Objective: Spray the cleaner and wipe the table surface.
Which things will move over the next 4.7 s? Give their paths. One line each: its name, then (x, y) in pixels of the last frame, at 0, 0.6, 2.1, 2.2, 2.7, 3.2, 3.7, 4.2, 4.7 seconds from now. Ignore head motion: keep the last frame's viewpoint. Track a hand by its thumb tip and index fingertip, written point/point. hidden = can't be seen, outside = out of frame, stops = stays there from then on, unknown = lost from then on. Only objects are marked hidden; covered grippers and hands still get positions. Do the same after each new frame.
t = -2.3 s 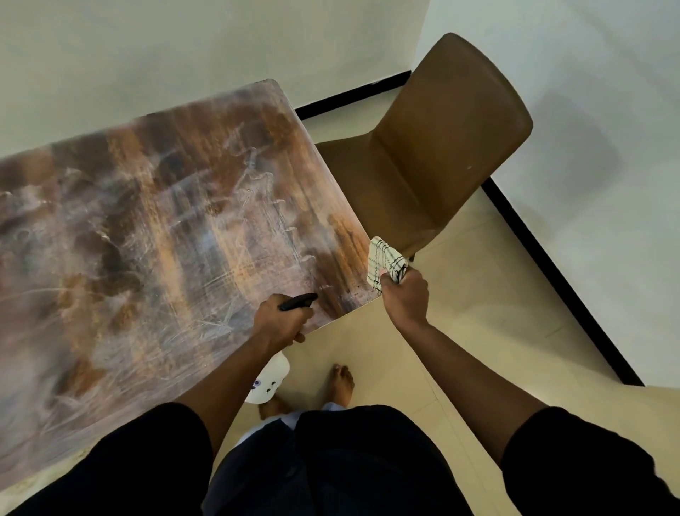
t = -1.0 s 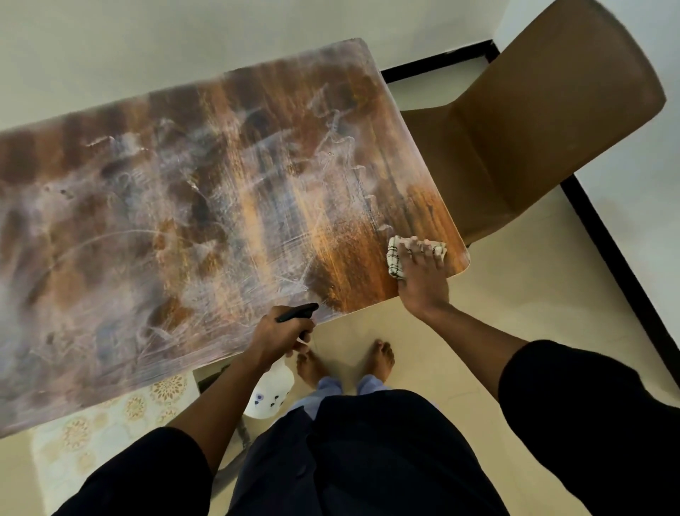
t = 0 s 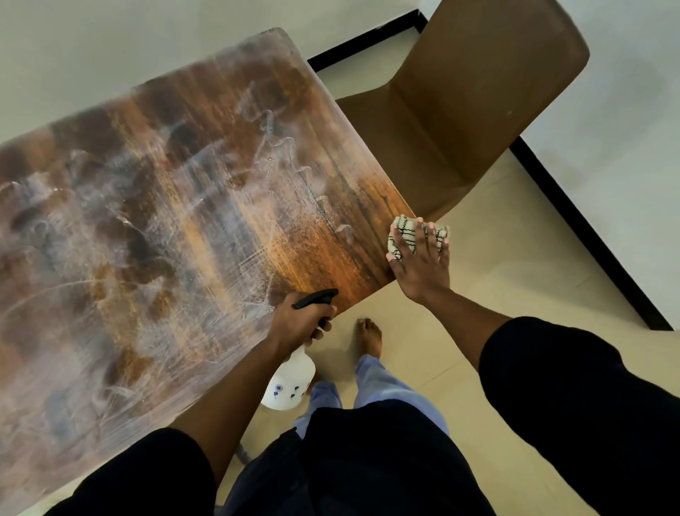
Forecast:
white spray bottle with black trigger: (294, 365) (318, 336) (283, 374) (268, 388) (228, 433) (194, 480) (166, 507) outside (211, 456)
checkered cleaning cloth: (414, 236) (410, 234) (356, 218) (329, 247) (348, 247) (253, 327) (248, 319) (159, 393) (341, 288)
left hand: (332, 309)/(335, 307) (342, 278)/(342, 290) (291, 311)/(295, 306) (276, 322)/(278, 306) (239, 364)/(239, 341) (206, 406)/(211, 398) (160, 434)/(169, 435) (148, 453)/(150, 440) (236, 392)/(239, 404)
right hand: (392, 255)/(400, 226) (396, 262)/(394, 231) (341, 246)/(339, 213) (317, 280)/(310, 245) (332, 272)/(337, 237) (242, 361)/(230, 324) (240, 352)/(229, 313) (176, 424)/(140, 404) (333, 319)/(333, 282)

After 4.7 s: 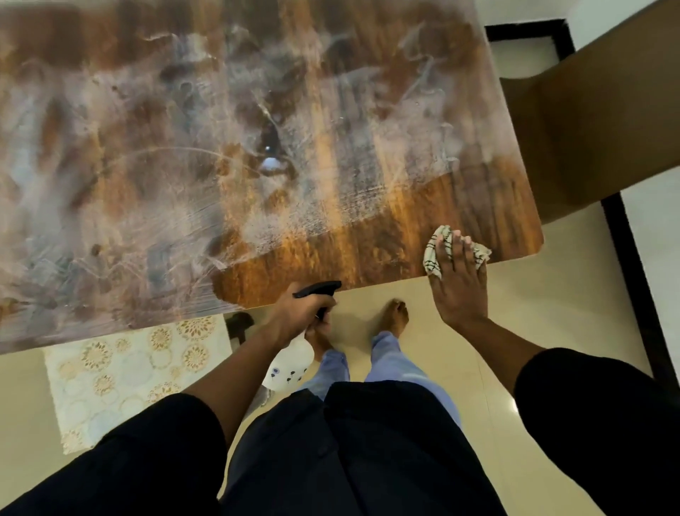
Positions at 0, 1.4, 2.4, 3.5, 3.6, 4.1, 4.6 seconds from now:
white spray bottle with black trigger: (294, 349) (405, 291) (416, 231) (450, 180) (448, 180) (450, 179) (457, 177)
checkered cleaning cloth: (453, 250) (464, 225) (513, 180) (515, 152) (513, 139) (512, 119) (509, 111)
left hand: (334, 303)/(329, 315) (432, 241)/(437, 241) (451, 186)/(445, 198) (461, 132)/(463, 139) (463, 131)/(462, 135) (468, 128)/(457, 133) (473, 129)/(469, 138)
right hand: (434, 275)/(443, 243) (454, 251)/(450, 214) (494, 198)/(510, 165) (499, 178)/(503, 143) (499, 163)/(500, 130) (495, 142)/(500, 110) (493, 134)/(498, 99)

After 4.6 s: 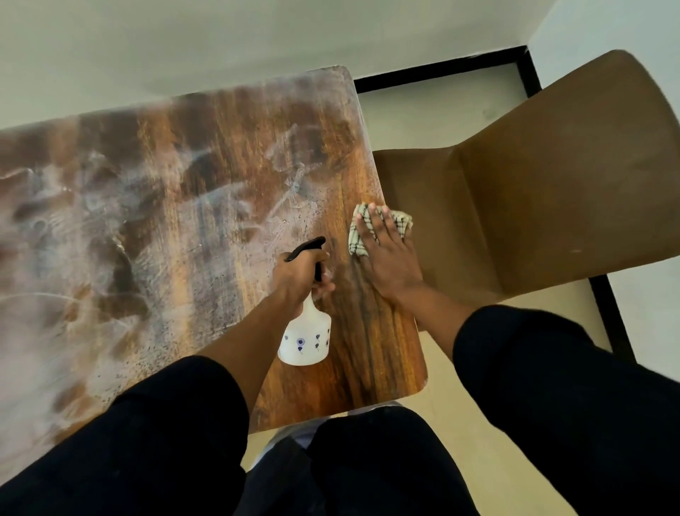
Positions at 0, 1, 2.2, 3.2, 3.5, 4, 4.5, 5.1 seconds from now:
white spray bottle with black trigger: (307, 317) (305, 252) (300, 198) (290, 182) (269, 175) (268, 179) (225, 197) (203, 206)
checkered cleaning cloth: (376, 227) (361, 170) (351, 117) (345, 94) (336, 75) (319, 73) (246, 89) (310, 89)
left hand: (323, 261)/(326, 266) (311, 197)/(315, 188) (306, 144)/(306, 124) (292, 129)/(297, 129) (266, 118)/(265, 107) (262, 126)/(263, 119) (215, 138)/(218, 141) (200, 149)/(202, 151)
right hand: (361, 252)/(363, 214) (348, 196)/(350, 164) (335, 136)/(343, 110) (329, 112)/(339, 84) (313, 94)/(326, 64) (302, 92)/(309, 61) (225, 110)/(231, 80) (288, 110)/(299, 80)

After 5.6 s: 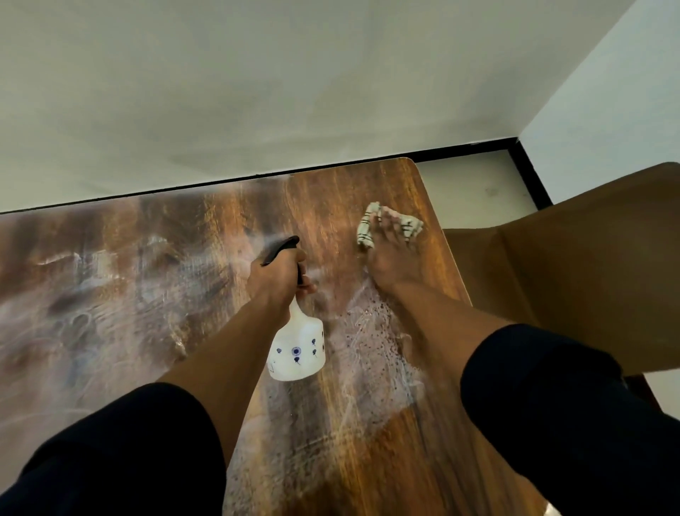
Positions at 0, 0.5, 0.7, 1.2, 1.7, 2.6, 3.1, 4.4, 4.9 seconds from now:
white spray bottle with black trigger: (296, 327) (285, 360) (290, 373) (303, 394) (284, 449) (229, 418) (171, 394) (179, 319) (136, 336)
checkered cleaning cloth: (387, 225) (344, 269) (365, 271) (415, 260) (341, 303) (328, 270) (216, 270) (332, 174) (181, 195)
left hand: (300, 261)/(304, 257) (297, 291)/(297, 292) (300, 300)/(299, 293) (310, 318)/(310, 293) (299, 368)/(293, 349) (231, 340)/(229, 316) (183, 322)/(187, 310) (184, 251)/(186, 229) (133, 268)/(137, 247)
right hand: (366, 246)/(376, 214) (317, 299)/(328, 262) (351, 299)/(352, 260) (392, 278)/(403, 246) (341, 335)/(324, 295) (320, 302)/(313, 264) (193, 309)/(195, 269) (312, 190)/(327, 162) (173, 221)/(167, 189)

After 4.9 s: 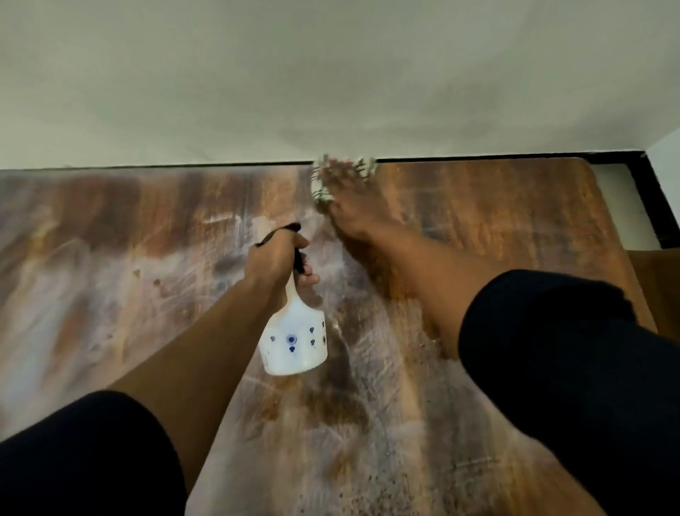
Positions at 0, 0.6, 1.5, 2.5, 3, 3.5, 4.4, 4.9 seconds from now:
white spray bottle with black trigger: (293, 316) (261, 358) (236, 415) (108, 416) (96, 387) (81, 370) (59, 357) (7, 380)
checkered cleaning cloth: (340, 174) (326, 221) (270, 293) (155, 280) (269, 205) (203, 200) (163, 191) (46, 227)
left hand: (302, 245)/(299, 223) (264, 286)/(264, 264) (227, 335)/(225, 309) (106, 331)/(114, 310) (88, 303)/(86, 279) (68, 291)/(69, 267) (46, 282)/(44, 262) outside
right hand: (328, 201)/(325, 167) (306, 251)/(310, 215) (262, 339)/(251, 294) (150, 326)/(135, 285) (243, 228)/(257, 192) (198, 229)/(183, 192) (159, 218)/(142, 181) (27, 266)/(24, 228)

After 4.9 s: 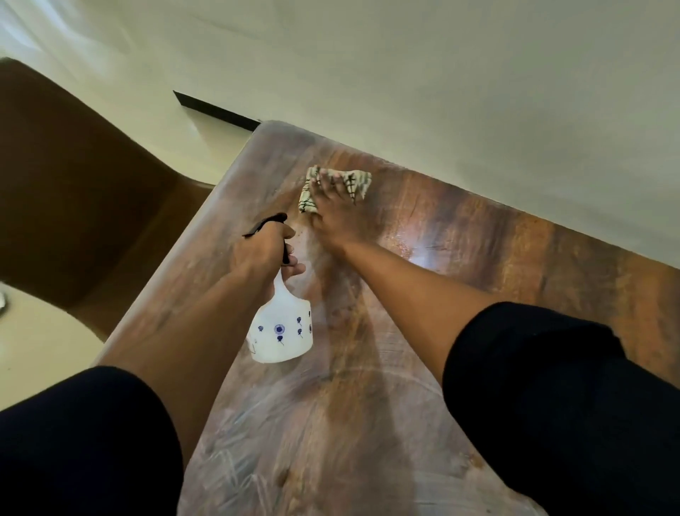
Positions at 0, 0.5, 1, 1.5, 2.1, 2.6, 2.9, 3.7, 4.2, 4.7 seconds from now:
white spray bottle with black trigger: (282, 305) (264, 309) (216, 293) (213, 271) (202, 256) (212, 251) (216, 255) (243, 269) (201, 306) (286, 302)
checkered cleaning cloth: (333, 186) (355, 174) (266, 193) (290, 162) (308, 129) (270, 129) (297, 126) (363, 152) (268, 179) (459, 195)
left hand: (288, 236)/(289, 218) (269, 240)/(271, 230) (223, 223)/(223, 220) (222, 204)/(222, 201) (213, 192)/(214, 196) (217, 184)/(221, 187) (222, 186)/(225, 190) (251, 198)/(254, 194) (211, 231)/(206, 221) (298, 231)/(299, 213)
right hand: (307, 212)/(314, 179) (335, 195)/(340, 161) (255, 223)/(245, 188) (272, 185)/(274, 151) (289, 141)/(296, 112) (263, 147)/(253, 116) (277, 138)/(283, 112) (335, 159)/(357, 137) (264, 205)/(250, 173) (439, 206)/(457, 176)

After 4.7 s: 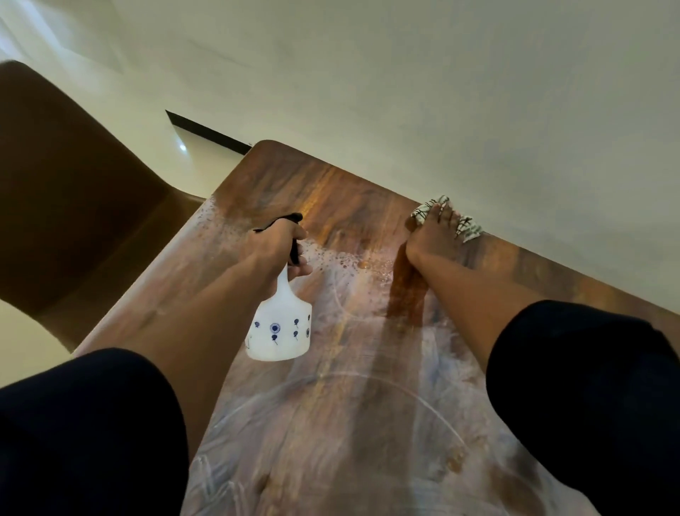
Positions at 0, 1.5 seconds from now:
white spray bottle with black trigger: (283, 304) (281, 385)
checkered cleaning cloth: (443, 219) (377, 250)
left hand: (300, 237)/(302, 221) (303, 301)/(300, 279)
right hand: (425, 227)/(442, 202) (360, 278)/(360, 243)

